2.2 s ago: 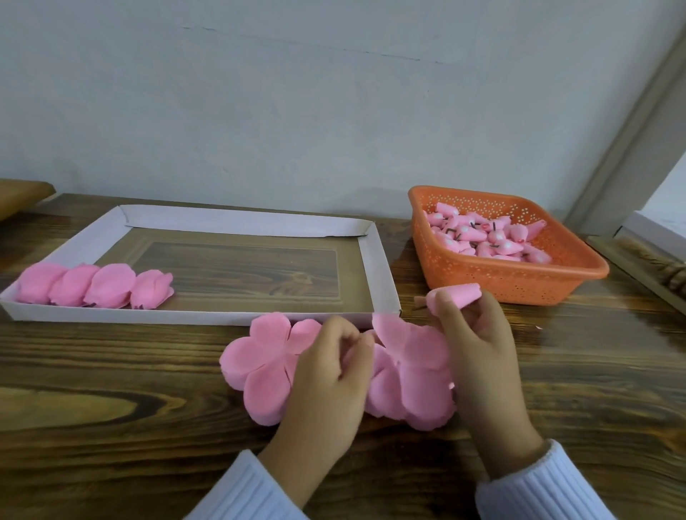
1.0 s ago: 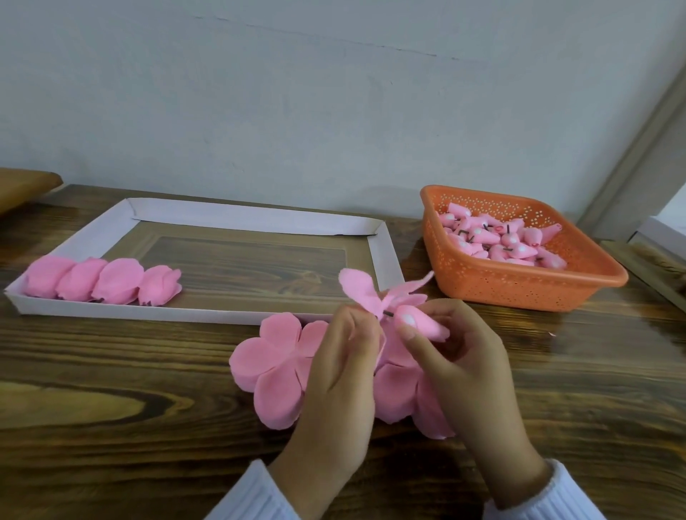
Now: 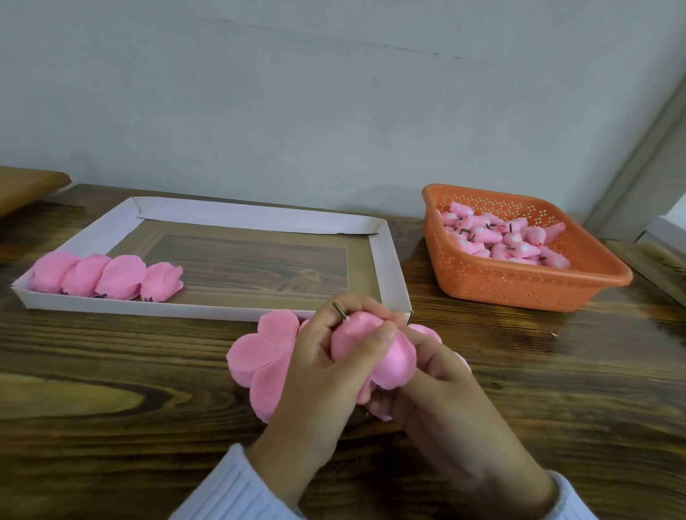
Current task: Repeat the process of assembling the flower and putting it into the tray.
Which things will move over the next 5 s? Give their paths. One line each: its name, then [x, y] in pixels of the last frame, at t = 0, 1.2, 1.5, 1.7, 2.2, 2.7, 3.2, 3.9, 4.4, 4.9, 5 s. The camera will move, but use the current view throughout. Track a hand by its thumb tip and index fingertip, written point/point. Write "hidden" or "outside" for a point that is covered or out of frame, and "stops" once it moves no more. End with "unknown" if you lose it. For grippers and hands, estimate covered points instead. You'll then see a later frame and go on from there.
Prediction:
pink foam flower bud with stem: [362, 341] [400, 397] [409, 366] [404, 374] [396, 384] [390, 373] [226, 316] [254, 325] [297, 306] [318, 323] [324, 324]
pink five-petal layer: [372, 348] [401, 408] [409, 368] [404, 378] [396, 386] [390, 373] [227, 316] [255, 325] [297, 307] [318, 324] [324, 325]
pink five-petal layer: hidden hidden hidden hidden hidden hidden [413, 368] [414, 363] [373, 315] [416, 328] [432, 324]
left hand: [400, 335]/[395, 326] [439, 411]/[444, 352] [437, 405]/[418, 312] [444, 416]/[416, 279] [440, 401]/[447, 334] [439, 398]/[454, 371] [235, 319]/[228, 330] [238, 317]/[251, 329] [347, 306]/[340, 319] [354, 315]/[342, 324] [365, 316]/[349, 322]
right hand: [364, 353]/[348, 349] [393, 354]/[398, 376] [421, 331]/[419, 332] [403, 342]/[404, 345] [392, 355]/[389, 353] [390, 330]/[388, 328] [417, 312]/[398, 314] [406, 321]/[392, 319] [392, 308]/[364, 330] [420, 322]/[414, 321] [438, 317]/[440, 320]

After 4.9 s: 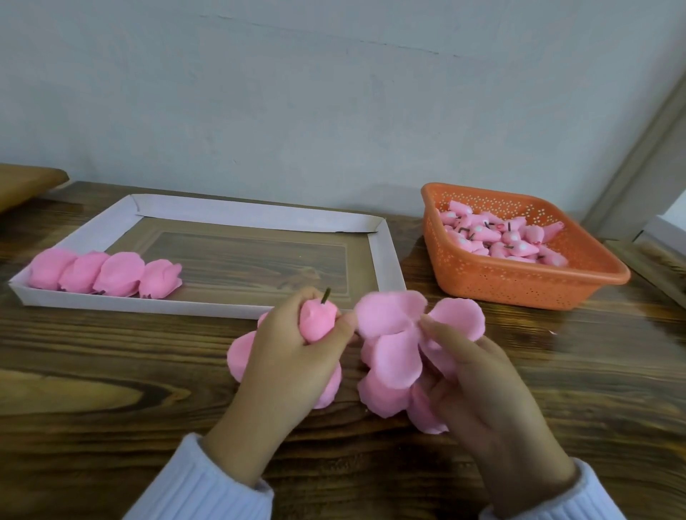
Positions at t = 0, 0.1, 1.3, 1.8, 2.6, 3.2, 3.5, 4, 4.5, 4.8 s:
pink foam flower bud with stem: [317, 319] [323, 320] hidden hidden hidden hidden hidden hidden [379, 347] [367, 343]
pink five-petal layer: [317, 321] [323, 321] hidden hidden hidden hidden hidden hidden [378, 358] [366, 351]
pink five-petal layer: [415, 325] [431, 320] [375, 351] [370, 363] [388, 342] [383, 378] [382, 360] [383, 371] [379, 356] [368, 348]
left hand: [353, 311]/[342, 321] [365, 312]/[348, 318] [396, 379]/[402, 421] unknown
right hand: [419, 319]/[413, 318] [438, 314]/[439, 316] [380, 351]/[388, 311] [396, 332]/[384, 313] [412, 316]/[403, 311] [372, 358]/[370, 355] [390, 327]/[391, 337] [390, 388]/[368, 350] [380, 330]/[345, 332] [360, 338]/[317, 328]

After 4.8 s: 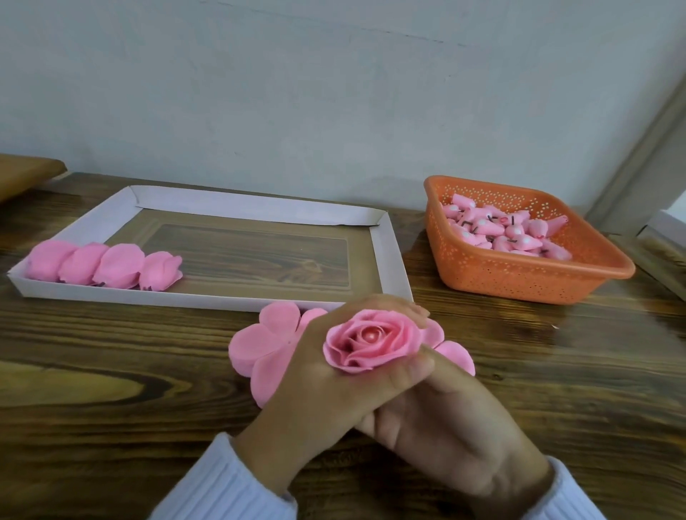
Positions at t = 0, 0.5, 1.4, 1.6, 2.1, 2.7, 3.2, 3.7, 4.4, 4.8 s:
pink foam flower bud with stem: [371, 336] [357, 323] [371, 344] [375, 346] [378, 341] hidden hidden hidden hidden hidden
pink five-petal layer: [370, 344] [357, 334] [367, 351] [371, 353] [377, 352] hidden hidden hidden hidden hidden
pink five-petal layer: [372, 341] [361, 333] [370, 341] [374, 345] [377, 351] [382, 357] [381, 354] [382, 358] [379, 355] [374, 346]
left hand: [432, 363]/[428, 323] [428, 356]/[425, 308] [422, 382]/[420, 319] [428, 386]/[428, 322] [440, 400]/[456, 349] [411, 361]/[443, 352] [424, 401]/[444, 360] [395, 319]/[443, 353] [387, 311]/[441, 347] [418, 390]/[440, 356]
right hand: [365, 330]/[320, 321] [371, 337]/[320, 315] [400, 325]/[395, 306] [406, 324]/[402, 309] [420, 348]/[395, 347] [416, 345]/[414, 355] [411, 368]/[407, 373] [398, 371]/[395, 367] [381, 397]/[382, 384] [399, 358]/[390, 352]

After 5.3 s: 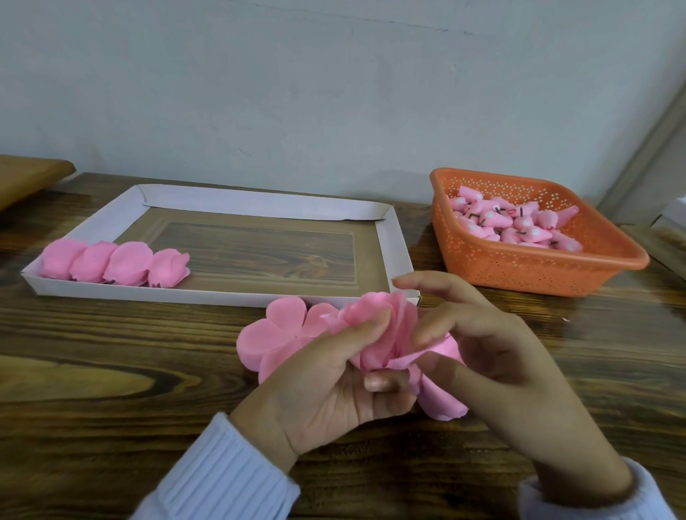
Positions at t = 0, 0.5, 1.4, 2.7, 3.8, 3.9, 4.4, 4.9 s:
pink foam flower bud with stem: hidden hidden hidden [389, 322] [400, 347] [398, 350] [348, 306] [351, 320]
pink five-petal layer: [381, 332] [384, 338] [394, 345] [391, 343] [405, 362] [400, 360] [360, 317] [358, 326]
left hand: [398, 315]/[431, 329] [430, 391]/[452, 347] [431, 393]/[450, 338] [438, 389]/[443, 335] [437, 376]/[434, 301] [441, 372]/[431, 291] [420, 313]/[388, 272] [423, 335]/[414, 326]
right hand: [415, 355]/[409, 356] [406, 339]/[406, 282] [399, 351]/[376, 351] [406, 334]/[376, 310] [378, 365]/[359, 314] [377, 359]/[356, 311] [379, 332]/[333, 318] [368, 327]/[318, 329]

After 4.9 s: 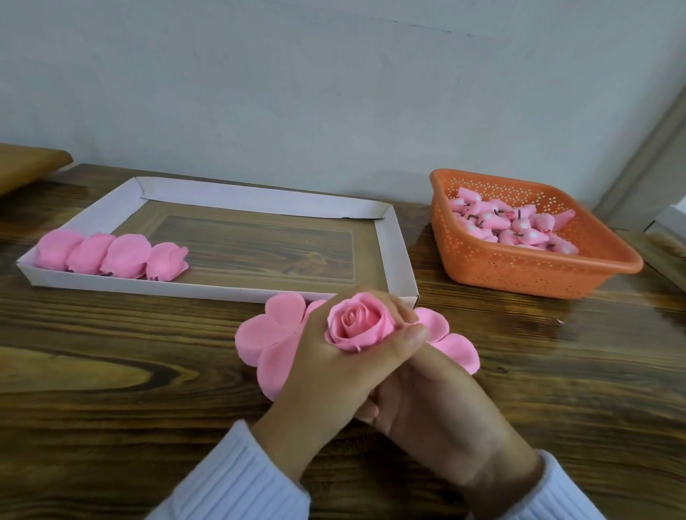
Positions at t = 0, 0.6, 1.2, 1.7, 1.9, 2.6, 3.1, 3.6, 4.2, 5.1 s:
pink foam flower bud with stem: [352, 316] [340, 314] [341, 297] hidden hidden hidden hidden hidden [354, 311] [333, 314]
pink five-petal layer: [359, 323] [349, 319] [349, 313] [380, 356] [382, 359] [381, 363] [386, 349] [385, 342] [360, 320] [340, 319]
left hand: [424, 332]/[415, 323] [420, 332]/[399, 335] [414, 316]/[404, 317] [384, 293]/[436, 359] [383, 292]/[431, 366] [379, 295]/[432, 372] [430, 398]/[448, 369] [446, 388]/[450, 359] [412, 327]/[402, 328] [408, 318]/[395, 330]
right hand: [369, 324]/[319, 325] [367, 335]/[325, 319] [426, 325]/[420, 296] [400, 359]/[386, 330] [405, 360]/[389, 330] [405, 366]/[391, 350] [419, 375]/[415, 382] [412, 334]/[397, 303] [405, 313]/[390, 275] [367, 336]/[327, 310]

